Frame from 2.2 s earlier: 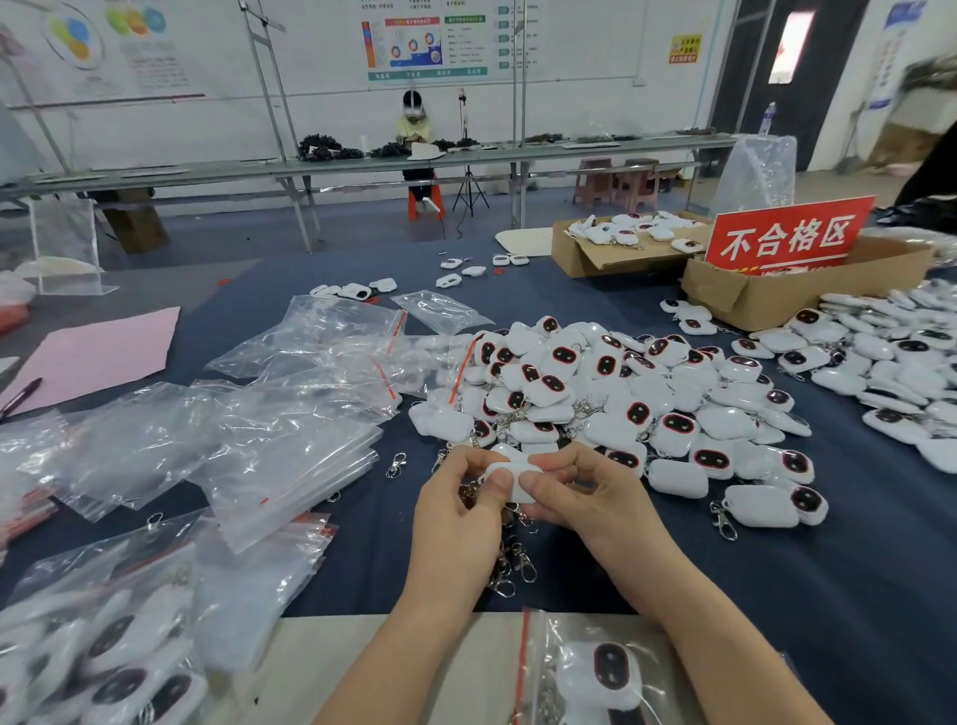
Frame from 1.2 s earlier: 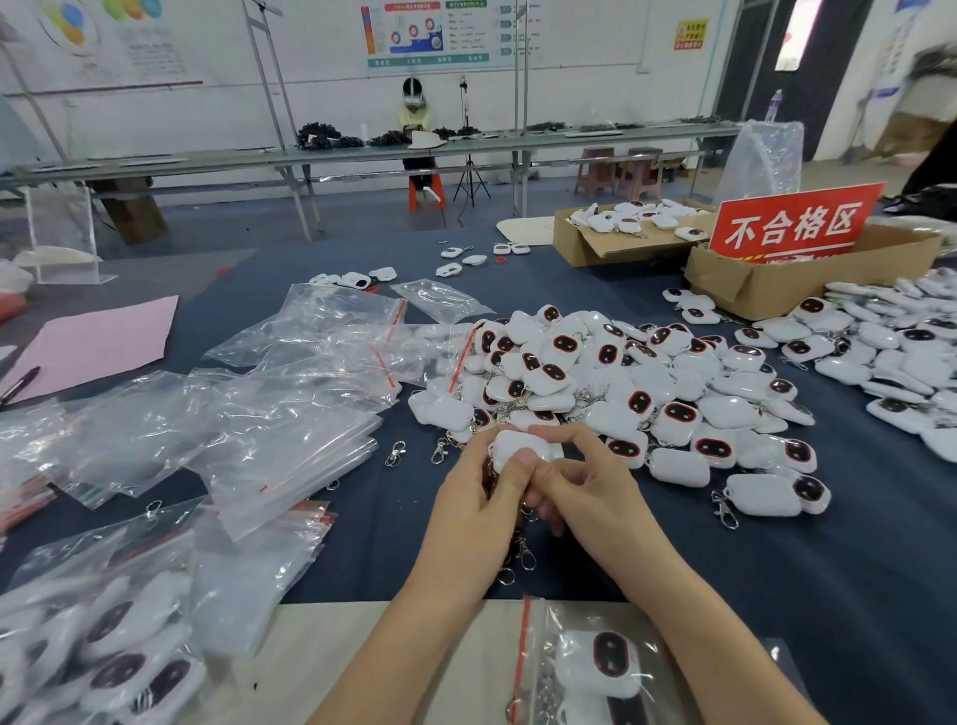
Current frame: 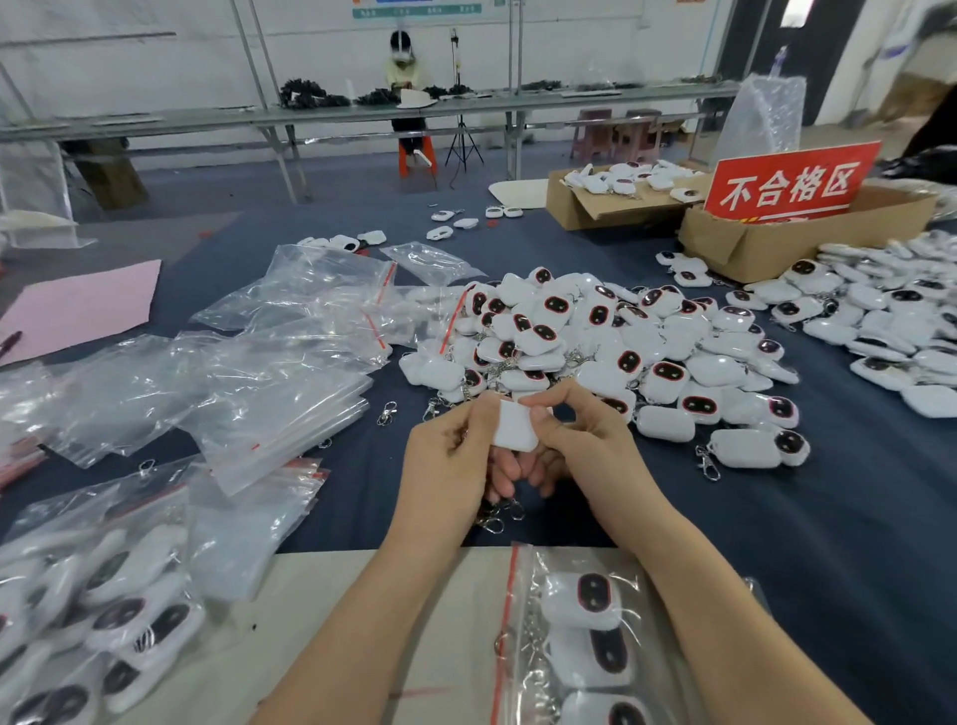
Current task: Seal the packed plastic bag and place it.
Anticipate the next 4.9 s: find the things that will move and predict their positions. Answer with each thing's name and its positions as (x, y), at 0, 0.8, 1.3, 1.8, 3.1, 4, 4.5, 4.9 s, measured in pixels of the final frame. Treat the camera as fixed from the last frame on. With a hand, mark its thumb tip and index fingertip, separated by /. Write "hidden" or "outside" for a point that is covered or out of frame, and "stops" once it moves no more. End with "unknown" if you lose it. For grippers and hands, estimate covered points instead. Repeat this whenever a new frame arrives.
white key-fob remote control: (513, 425) (447, 497) (509, 625) (541, 620) (599, 686) stops
left hand: (490, 391)/(525, 434) (437, 500)/(447, 475) (487, 636)/(500, 610) (502, 639)/(506, 615) (511, 388)/(513, 415) (526, 390)/(527, 397) (527, 393)/(537, 397) (532, 398)/(534, 400)
right hand: (530, 410)/(520, 414) (505, 441)/(480, 437) (517, 546)/(487, 519) (518, 550)/(524, 564) (559, 402)/(547, 384) (546, 395)/(528, 381) (547, 392)/(528, 383) (555, 385)/(536, 392)

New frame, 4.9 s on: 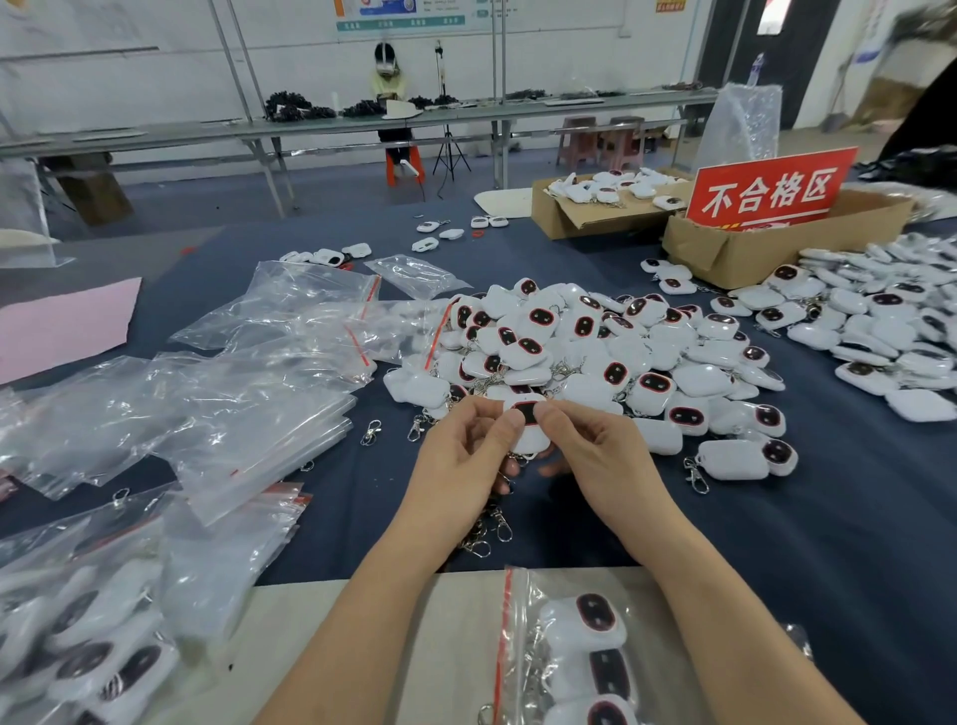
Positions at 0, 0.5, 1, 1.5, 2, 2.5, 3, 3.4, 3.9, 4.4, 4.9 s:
white key-fob remote control: (525, 422) (525, 421) (525, 421) (517, 409) (518, 409) (516, 415) (521, 414) (543, 417) (547, 418) (531, 417) (530, 427)
left hand: (517, 414)/(518, 416) (532, 427)/(525, 412) (529, 430)/(529, 412) (514, 407)/(512, 399) (510, 411)/(522, 382) (502, 414)/(525, 431) (500, 418)/(522, 415) (535, 427)/(557, 394) (542, 431)/(558, 388) (523, 415)/(539, 396) (506, 416)/(541, 409)
right hand: (539, 401)/(519, 410) (540, 404)/(516, 409) (541, 405)/(518, 414) (533, 415)/(526, 394) (516, 431)/(526, 387) (522, 434)/(528, 392) (530, 423)/(528, 387) (534, 416)/(529, 405) (563, 396)/(539, 392) (537, 413)/(533, 404) (538, 417)/(531, 411)

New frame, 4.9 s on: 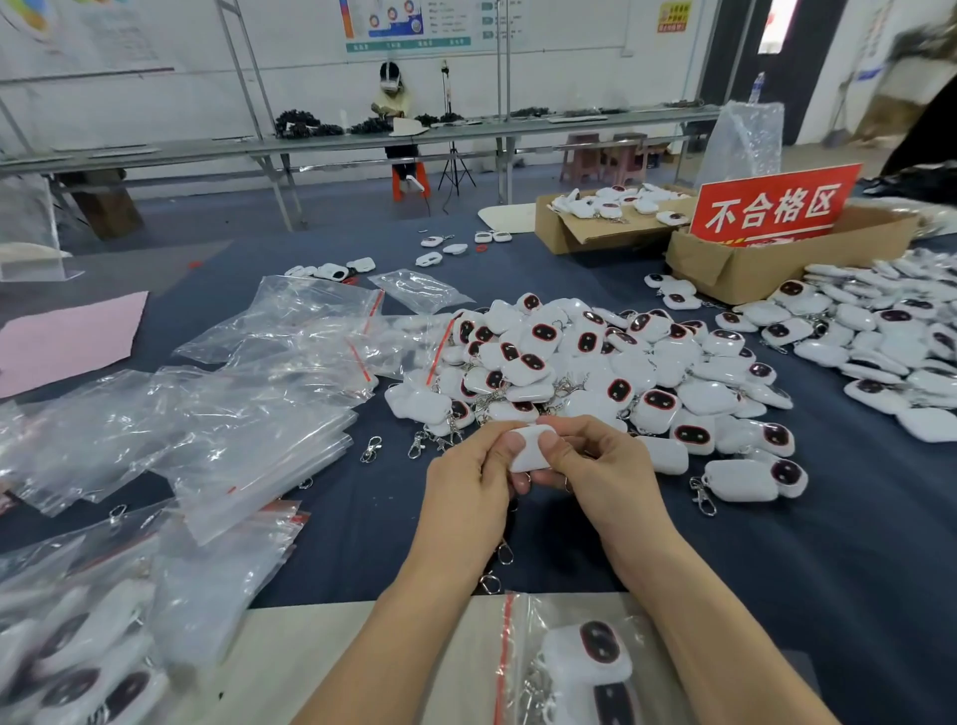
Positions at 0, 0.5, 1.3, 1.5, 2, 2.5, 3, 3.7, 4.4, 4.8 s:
white key-fob remote control: (532, 445) (530, 434) (530, 438) (516, 429) (515, 424) (519, 425) (515, 427) (438, 511) (526, 633) (574, 670)
clear zip bag with red strip: (588, 662) (588, 662) (588, 662) (588, 662) (588, 662) (588, 662) (588, 662) (588, 662) (611, 678) (613, 682)
left hand: (508, 434)/(543, 427) (530, 433)/(536, 404) (506, 420)/(538, 415) (487, 416)/(524, 409) (496, 429)/(509, 391) (510, 423)/(520, 400) (504, 420)/(522, 403) (427, 511)/(436, 479) (491, 663)/(514, 636) (479, 645)/(533, 630)
right hand: (541, 435)/(534, 428) (550, 420)/(540, 420) (552, 421)/(538, 420) (546, 426)/(525, 406) (542, 434)/(525, 412) (539, 437)/(535, 402) (536, 437)/(533, 406) (513, 501)/(481, 492) (522, 581)/(518, 598) (520, 577)/(511, 587)

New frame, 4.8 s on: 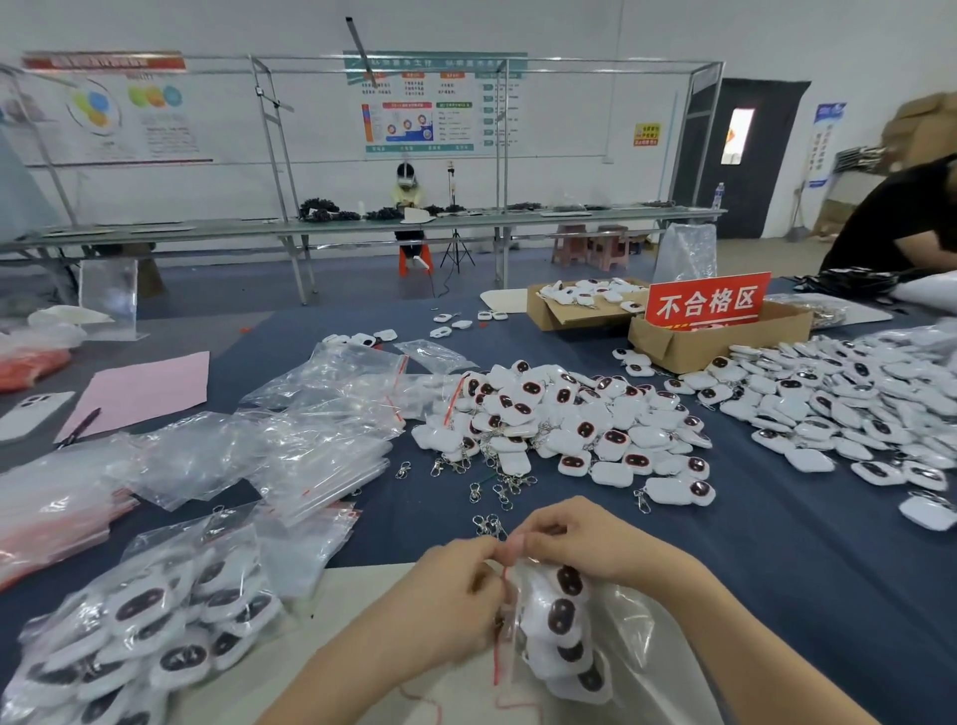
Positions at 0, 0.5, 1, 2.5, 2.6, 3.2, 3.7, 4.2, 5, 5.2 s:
white key-fob remote control: (547, 613) (522, 626) stops
left hand: (486, 573)/(519, 566) (487, 469)/(495, 459) (507, 463)/(510, 451) (499, 449)/(507, 455) (499, 450)/(508, 454) (509, 461)/(510, 449) (508, 467)/(509, 452) (504, 459)/(504, 436) (501, 455)/(510, 441) (493, 453)/(512, 446)
right hand: (511, 539)/(506, 547) (512, 455)/(531, 475) (518, 470)/(524, 456) (516, 454)/(508, 450) (516, 455)/(510, 450) (517, 450)/(505, 440) (512, 451)/(501, 439) (507, 468)/(506, 446) (504, 469)/(515, 444) (510, 468)/(517, 448)

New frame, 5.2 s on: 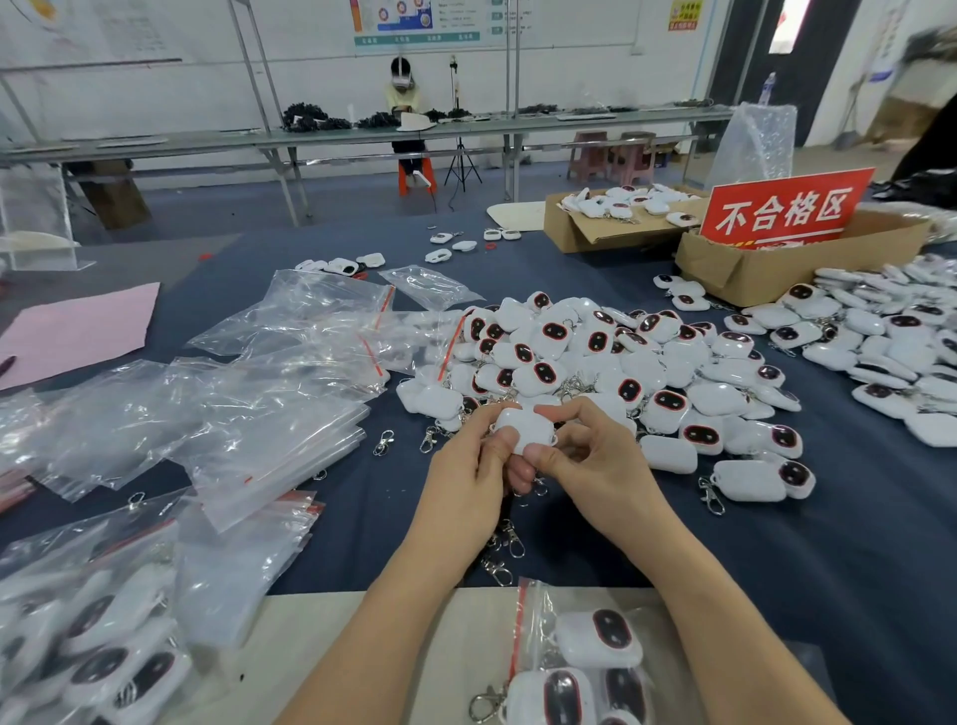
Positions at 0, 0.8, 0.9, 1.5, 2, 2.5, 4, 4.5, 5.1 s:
white key-fob remote control: (549, 698) (549, 698) (549, 698) (549, 698) (549, 698) (549, 698) outside (621, 690) (615, 694)
white key-fob remote control: (523, 429) (548, 426) (552, 429) (524, 434) (514, 413) (468, 556) (699, 644) stops
clear zip bag with red strip: (598, 658) (598, 658) (598, 658) (598, 658) (598, 658) (598, 658) (631, 654) (635, 649) (631, 659)
left hand: (505, 427)/(531, 417) (524, 437)/(564, 400) (529, 436)/(567, 406) (526, 431)/(533, 407) (522, 423)/(531, 401) (471, 585)/(505, 564) outside/(528, 695) (516, 680)/(566, 615) (491, 481)/(506, 459)
right hand: (527, 447)/(538, 421) (524, 423)/(520, 409) (531, 424)/(523, 419) (549, 434)/(512, 415) (538, 413)/(512, 382) (530, 547)/(514, 539) (521, 567)/(525, 583) (537, 557)/(532, 581) (556, 452)/(546, 441)

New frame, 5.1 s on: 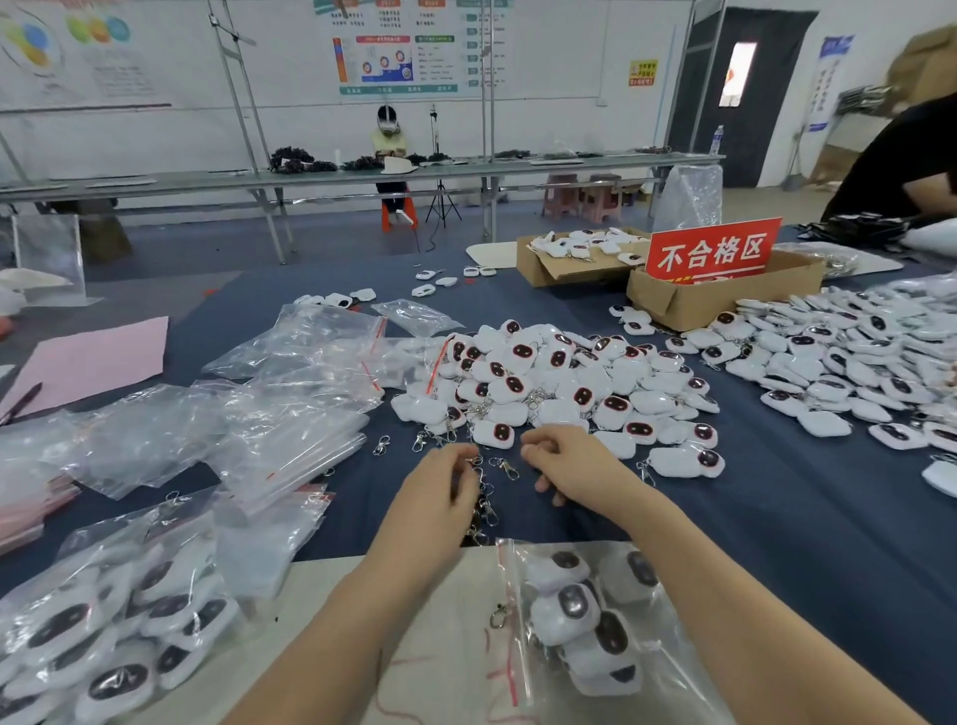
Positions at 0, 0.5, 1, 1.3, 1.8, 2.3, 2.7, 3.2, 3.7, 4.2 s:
white key-fob remote control: (493, 435) (491, 432) (513, 428) (513, 432) (516, 432) (519, 435) (516, 437) (512, 424) (524, 429) (523, 434)
left hand: (471, 467)/(483, 450) (499, 430)/(495, 417) (509, 428)/(516, 426) (512, 429)/(518, 430) (512, 431)/(521, 429) (515, 434)/(528, 422) (520, 446)/(527, 429) (513, 436)/(516, 404) (525, 449)/(543, 416) (513, 434)/(519, 456)
right hand: (522, 446)/(515, 439) (513, 440)/(503, 428) (525, 425)/(516, 414) (523, 430)/(515, 416) (524, 427)/(516, 414) (526, 429)/(518, 424) (525, 432)/(515, 426) (530, 429)/(518, 418) (528, 426)/(530, 425) (528, 436)/(532, 429)

